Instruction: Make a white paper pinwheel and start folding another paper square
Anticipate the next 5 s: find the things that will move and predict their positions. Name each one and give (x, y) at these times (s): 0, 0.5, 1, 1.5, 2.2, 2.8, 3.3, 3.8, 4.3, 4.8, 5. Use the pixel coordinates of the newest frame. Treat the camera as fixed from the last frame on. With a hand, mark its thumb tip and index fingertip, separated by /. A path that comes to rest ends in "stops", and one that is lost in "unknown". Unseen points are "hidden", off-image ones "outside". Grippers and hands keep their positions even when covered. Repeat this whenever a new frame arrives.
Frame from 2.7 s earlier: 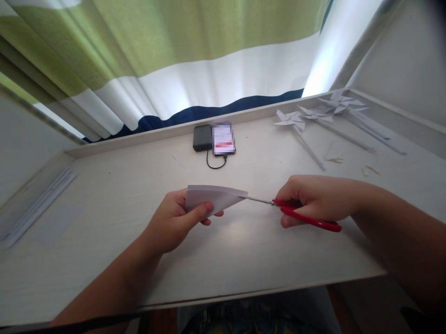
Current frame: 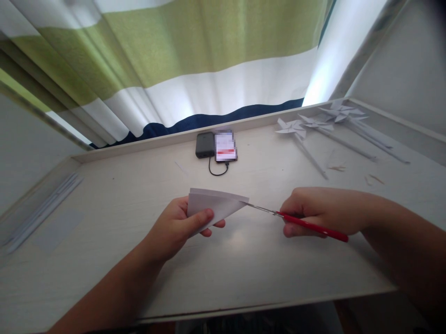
left hand: (213, 214)/(219, 210) (214, 214)/(221, 208) (216, 214)/(222, 207) (214, 216)/(220, 210) (213, 216)/(220, 206) (213, 215)/(218, 211) (213, 216)/(219, 210) (215, 215)/(221, 210) (218, 218)/(226, 216) stops
right hand: (285, 237)/(308, 234) (279, 235)/(308, 239) (280, 236)/(308, 241) (281, 237)/(308, 243) (280, 235)/(311, 238) (280, 237)/(309, 238) (282, 238)/(309, 236) (285, 241)/(305, 233) (287, 244)/(304, 235) (281, 240)/(307, 236) (279, 240)/(308, 236)

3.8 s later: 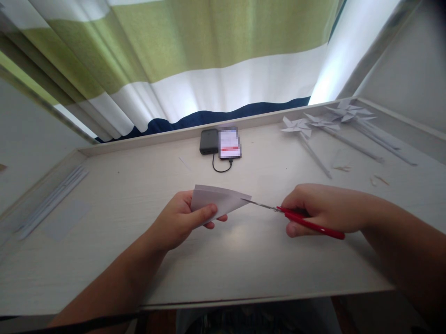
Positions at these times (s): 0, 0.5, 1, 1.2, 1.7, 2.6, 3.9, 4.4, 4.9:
folded white paper: (218, 199) (219, 204) (219, 204) (220, 204) (221, 205) (223, 208) (221, 209) (223, 211) (225, 216)
red-handled scissors: (291, 214) (292, 216) (291, 218) (290, 217) (291, 218) (286, 219) (280, 220) (283, 222) (283, 226)
left hand: (219, 210)/(225, 205) (223, 212)/(229, 211) (223, 213)/(231, 211) (223, 213)/(231, 211) (223, 213)/(231, 211) (224, 215)/(233, 211) (225, 218)/(233, 218) (225, 218)/(234, 220) (227, 223)/(235, 229)
right hand: (287, 237)/(308, 230) (289, 240)/(306, 232) (283, 236)/(309, 233) (282, 236)/(310, 233) (283, 239)/(306, 231) (278, 238)/(304, 235) (273, 239)/(299, 236) (279, 244)/(301, 237) (280, 247)/(300, 239)

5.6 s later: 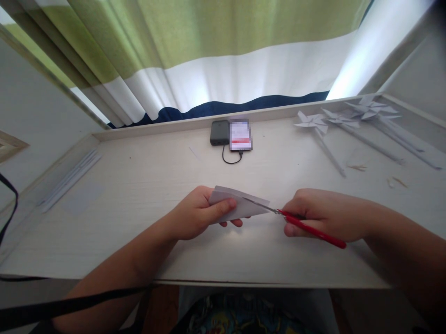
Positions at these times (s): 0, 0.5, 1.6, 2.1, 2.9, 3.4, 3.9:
right hand: (285, 235)/(310, 232) (281, 233)/(309, 232) (288, 239)/(308, 234) (285, 238)/(304, 236) (278, 237)/(303, 236) (274, 235)/(301, 240) (274, 237)/(294, 236)

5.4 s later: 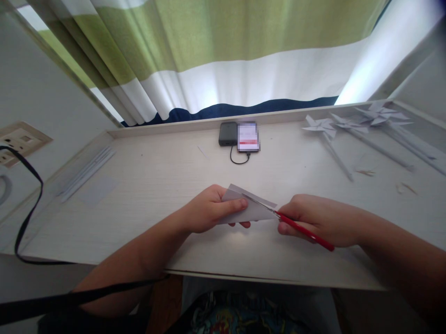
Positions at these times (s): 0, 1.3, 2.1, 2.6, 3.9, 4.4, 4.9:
folded white paper: (249, 207) (251, 210) (253, 214) (254, 219) (242, 195) (238, 191) (246, 178)
red-handled scissors: (286, 219) (282, 219) (279, 220) (280, 221) (299, 173) hidden hidden
left hand: (251, 204)/(255, 216) (253, 210)/(258, 222) (254, 214)/(257, 228) (255, 216)/(256, 232) (245, 192)/(245, 196) (241, 187)/(232, 196) (239, 199)/(236, 192)
right hand: (275, 231)/(299, 235) (273, 235)/(296, 236) (268, 233)/(294, 234) (270, 238)/(294, 232) (291, 174)/(305, 179) (249, 192)/(254, 200) (264, 171)/(270, 184)

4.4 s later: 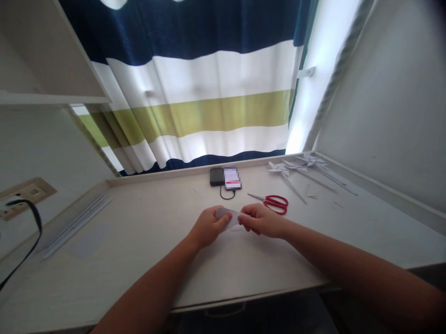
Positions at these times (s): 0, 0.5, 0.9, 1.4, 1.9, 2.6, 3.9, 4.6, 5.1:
folded white paper: (231, 218) (235, 208) (238, 206) (237, 204) (235, 203) (232, 202) (237, 203) (237, 215) (234, 217)
left hand: (232, 214)/(227, 223) (232, 224)/(230, 221) (231, 228)/(230, 224) (229, 226)/(231, 222) (240, 221)/(240, 222) (236, 218)/(234, 223) (241, 219)/(239, 223) (228, 204)/(237, 215) (238, 217)/(238, 214)
right hand: (238, 217)/(243, 225) (247, 202)/(253, 211) (252, 195)/(254, 208) (252, 196)/(255, 206) (237, 214)/(239, 217) (265, 182)/(262, 191) (242, 207)/(241, 205) (249, 213)/(233, 203) (245, 222)/(231, 205)

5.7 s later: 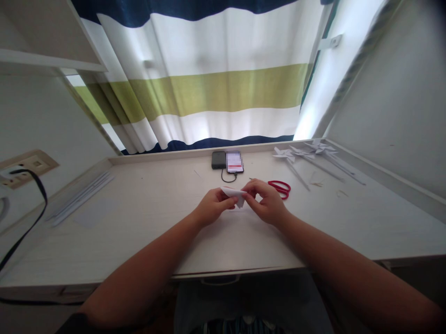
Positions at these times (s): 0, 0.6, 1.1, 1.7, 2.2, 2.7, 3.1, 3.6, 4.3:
folded white paper: (235, 196) (235, 195) (236, 193) (237, 191) (237, 197) (238, 199) (242, 201) (245, 200) (246, 205)
left hand: (240, 201)/(241, 196) (238, 198)/(236, 190) (239, 199)/(239, 188) (238, 198)/(240, 184) (243, 201)/(250, 192) (239, 202)/(244, 194) (239, 203)/(236, 201) (240, 205)/(237, 203) (241, 209)/(235, 209)
right hand: (244, 197)/(243, 197) (245, 195)/(247, 193) (245, 196)/(245, 196) (244, 193)/(242, 193) (240, 198)/(238, 198) (240, 205)/(243, 204) (246, 199)/(245, 196) (247, 194)/(249, 194) (244, 195)/(245, 196)

